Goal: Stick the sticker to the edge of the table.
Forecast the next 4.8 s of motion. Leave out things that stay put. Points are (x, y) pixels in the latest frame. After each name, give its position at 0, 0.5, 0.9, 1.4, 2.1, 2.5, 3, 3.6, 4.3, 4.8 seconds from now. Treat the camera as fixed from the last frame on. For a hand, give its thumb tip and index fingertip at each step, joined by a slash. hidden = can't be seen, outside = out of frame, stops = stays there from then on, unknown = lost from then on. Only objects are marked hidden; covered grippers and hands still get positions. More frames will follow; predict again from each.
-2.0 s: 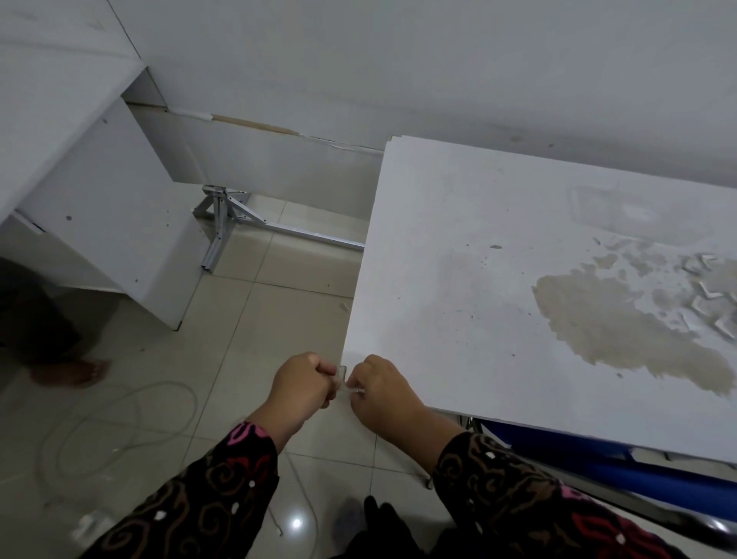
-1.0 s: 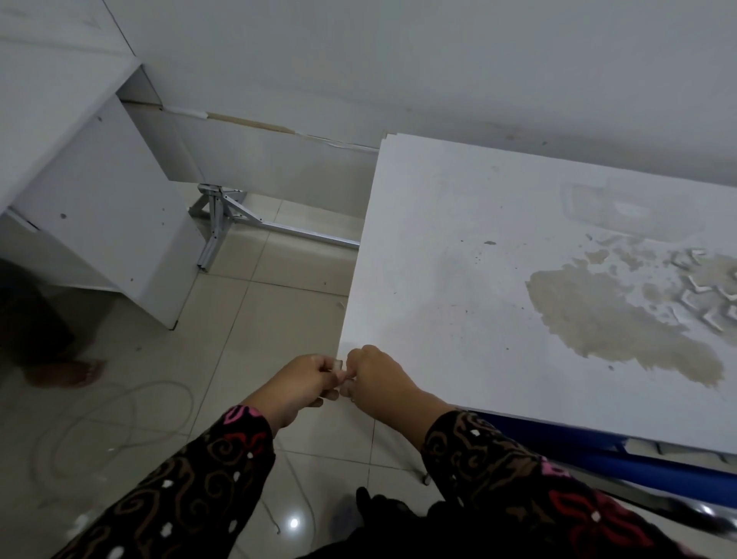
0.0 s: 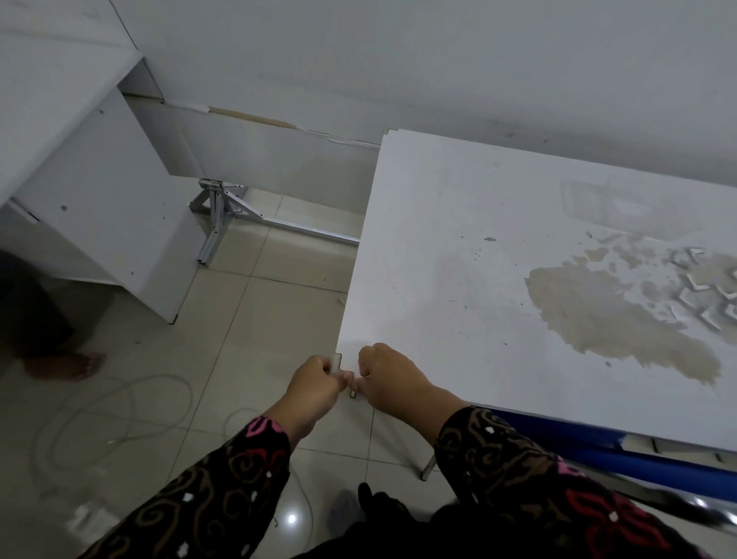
left hand: (349, 368)/(344, 367) (333, 365)/(334, 369) (332, 359)/(330, 365) (342, 359)/(341, 365) (340, 373)/(339, 361) (343, 364)/(337, 360) (343, 356)/(343, 365) (346, 369)/(344, 365) (334, 352)/(340, 370) (334, 365)/(343, 362)
right hand: (351, 377)/(365, 371) (336, 366)/(362, 367) (344, 365)/(360, 363) (344, 369)/(360, 365) (344, 370)/(364, 367) (344, 369)/(362, 366) (346, 369)/(362, 369) (340, 380)/(361, 369) (329, 376)/(354, 363) (342, 378)/(363, 366)

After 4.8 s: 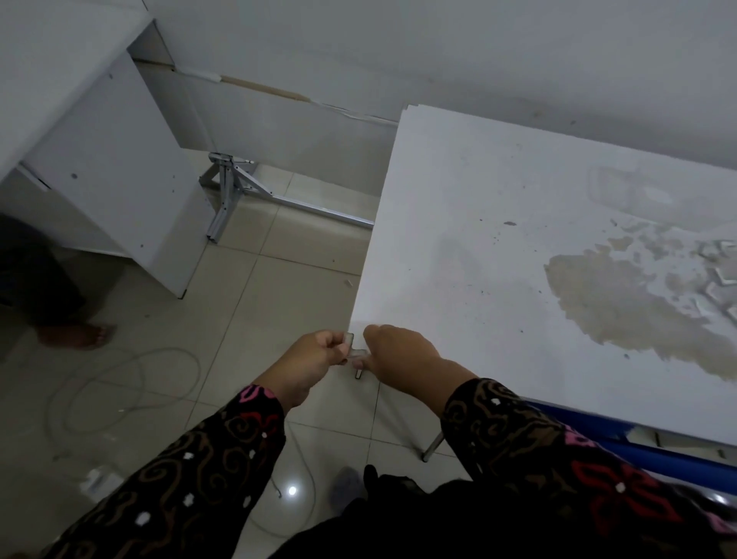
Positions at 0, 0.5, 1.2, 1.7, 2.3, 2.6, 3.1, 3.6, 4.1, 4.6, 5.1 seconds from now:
clear L-shaped corner guard sticker: (351, 348) (350, 348) (351, 349) (353, 353) (356, 357) (363, 357) (377, 358) hidden hidden hidden hidden
clear L-shaped corner guard sticker: hidden hidden hidden hidden hidden (732, 313) (732, 313) (732, 313) (732, 313) (735, 313) outside
left hand: (346, 345)/(355, 342) (348, 345)/(357, 345) (359, 357)/(361, 351) (352, 334)/(354, 345) (357, 328)/(340, 317) (401, 307)/(391, 287) (588, 306)/(576, 288) outside outside outside/(726, 347) outside
right hand: (353, 358)/(375, 347) (355, 350)/(374, 348) (363, 354)/(381, 350) (354, 349)/(377, 345) (379, 348)/(390, 351) (430, 338)/(437, 343) (612, 319)/(609, 323) outside outside outside/(735, 314) outside

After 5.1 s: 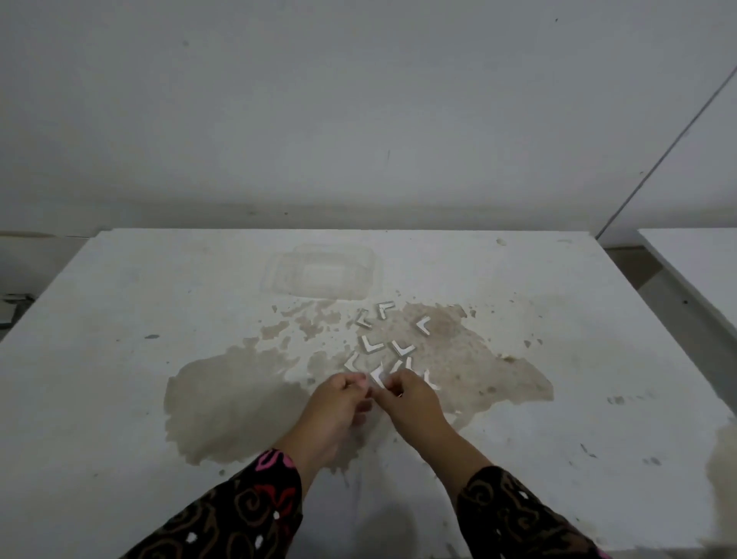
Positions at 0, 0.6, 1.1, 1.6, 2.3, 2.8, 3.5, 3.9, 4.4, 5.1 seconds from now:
clear L-shaped corner guard sticker: (375, 376) (487, 338) (529, 320) (529, 323) (522, 336) (513, 348) (417, 364) (425, 367) (488, 402) (722, 349)
left hand: (364, 382)/(370, 380) (480, 334)/(489, 321) (528, 315)/(537, 306) (531, 314)/(546, 307) (515, 343)/(524, 326) (518, 349)/(513, 345) (418, 364)/(416, 358) (429, 381)/(427, 362) (477, 406)/(487, 397) (716, 358)/(711, 349)
right hand: (371, 387)/(383, 395) (491, 353)/(483, 342) (550, 310)/(535, 293) (544, 317)/(531, 313) (541, 327)/(542, 329) (512, 343)/(502, 341) (473, 363)/(448, 356) (478, 365)/(457, 354) (500, 410)/(478, 392) (733, 349)/(714, 344)

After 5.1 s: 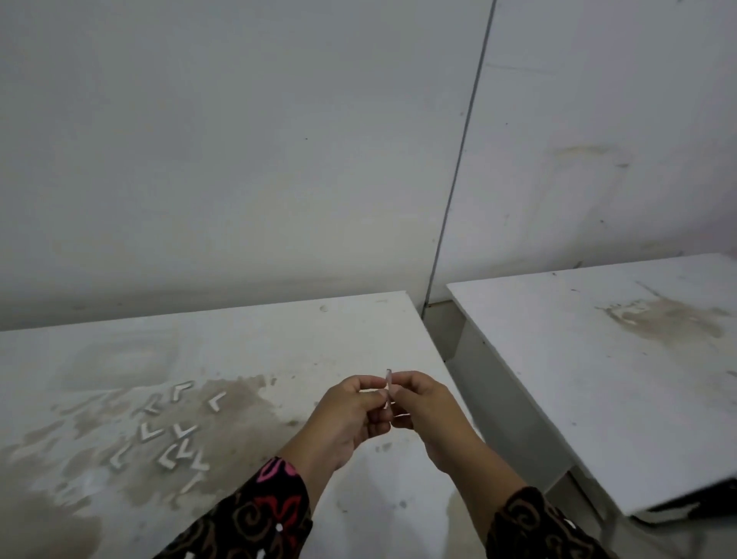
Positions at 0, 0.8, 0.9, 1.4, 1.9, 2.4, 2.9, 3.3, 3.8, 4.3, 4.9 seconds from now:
clear L-shaped corner guard sticker: (388, 387) (425, 306) (421, 300) (407, 300) (406, 284) stops
left hand: (386, 396)/(389, 388) (414, 311)/(416, 305) (411, 305)/(412, 300) (401, 307)/(399, 305) (399, 289)/(399, 291) (399, 289)/(400, 288) (397, 291)/(400, 290) (402, 286)/(395, 302) (403, 290)/(398, 299) (391, 292)/(399, 294) (395, 287)/(400, 290)
right hand: (389, 386)/(379, 384) (428, 316)/(428, 309) (424, 310)/(424, 303) (409, 308)/(408, 306) (410, 291)/(408, 293) (410, 291)/(408, 286) (408, 291)/(405, 287) (408, 291)/(401, 291) (406, 291)/(399, 304) stops

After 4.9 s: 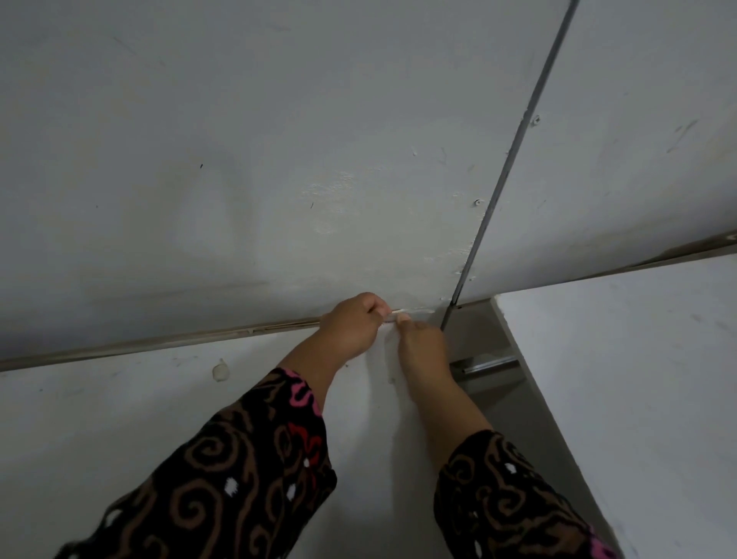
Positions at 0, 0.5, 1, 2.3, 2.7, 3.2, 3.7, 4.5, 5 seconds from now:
left hand: (380, 307)/(390, 313) (380, 321)/(391, 305) (392, 300)/(375, 322) (366, 314)/(390, 317) (368, 312)/(384, 313) (372, 346)/(356, 312) (300, 457)/(304, 424) outside outside
right hand: (405, 312)/(391, 332) (389, 335)/(408, 310) (390, 334)/(405, 306) (389, 337)/(386, 311) (387, 339)/(397, 328) (382, 342)/(395, 318) (296, 502)/(302, 464) outside outside

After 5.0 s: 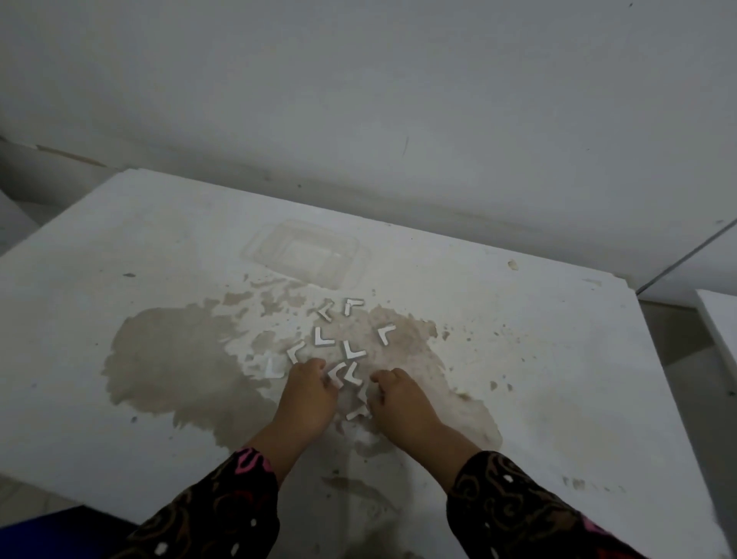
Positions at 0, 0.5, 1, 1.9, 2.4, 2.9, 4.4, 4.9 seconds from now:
clear L-shaped corner guard sticker: (350, 375) (352, 374) (362, 354) (373, 350) (371, 363) (365, 364) (640, 558) outside
left hand: (330, 376)/(324, 360) (342, 362)/(331, 355) (357, 354)/(362, 342) (374, 346)/(383, 336) (368, 358)/(377, 348) (362, 366)/(370, 354) (634, 548)/(638, 554) outside
right hand: (375, 384)/(372, 373) (347, 376)/(361, 374) (361, 359)/(368, 356) (380, 355)/(371, 353) (398, 346)/(385, 351) (423, 352)/(412, 352) (654, 548)/(641, 553) outside

